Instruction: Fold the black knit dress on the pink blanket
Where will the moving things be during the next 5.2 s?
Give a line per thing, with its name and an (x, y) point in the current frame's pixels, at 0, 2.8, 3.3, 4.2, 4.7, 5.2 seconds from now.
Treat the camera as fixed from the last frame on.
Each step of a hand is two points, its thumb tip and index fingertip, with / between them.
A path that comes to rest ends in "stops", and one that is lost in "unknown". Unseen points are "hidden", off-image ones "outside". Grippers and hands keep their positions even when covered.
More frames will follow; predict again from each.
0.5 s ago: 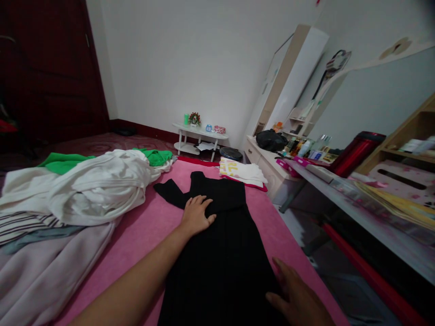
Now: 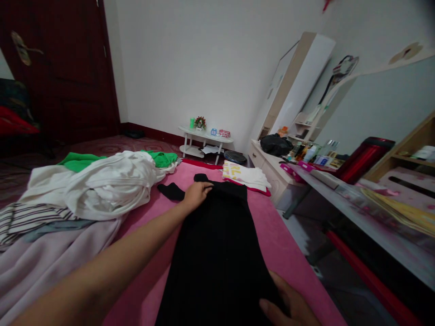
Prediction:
black knit dress: (216, 249) (211, 235) (212, 236) (207, 259) (208, 256) (209, 244)
left hand: (211, 189)/(214, 186) (209, 273)/(225, 265) (205, 303)/(233, 271) (208, 253)/(213, 247) (209, 247)/(217, 242) (190, 325)/outside

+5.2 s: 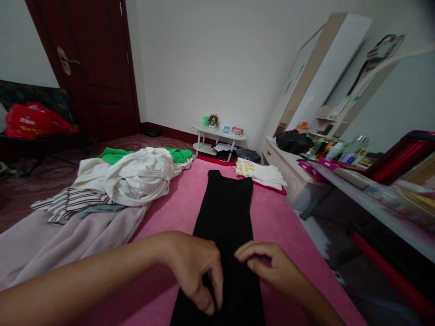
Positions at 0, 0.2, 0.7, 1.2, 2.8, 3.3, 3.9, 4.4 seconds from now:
black knit dress: (226, 234) (224, 240) (229, 218) (229, 220) (236, 224) (228, 208) stops
left hand: (210, 300)/(232, 308) (232, 228)/(241, 222) (233, 221)/(232, 204) (232, 217)/(228, 199) (225, 215)/(223, 232) (217, 183)/(214, 186) (216, 183)/(209, 178) (218, 183)/(212, 186)
right hand: (251, 265)/(237, 261) (240, 217)/(237, 204) (246, 183)/(247, 179) (240, 182)/(243, 179) (255, 235)/(244, 230) (245, 194)/(249, 192) (244, 195)/(251, 191) (244, 192)/(246, 197)

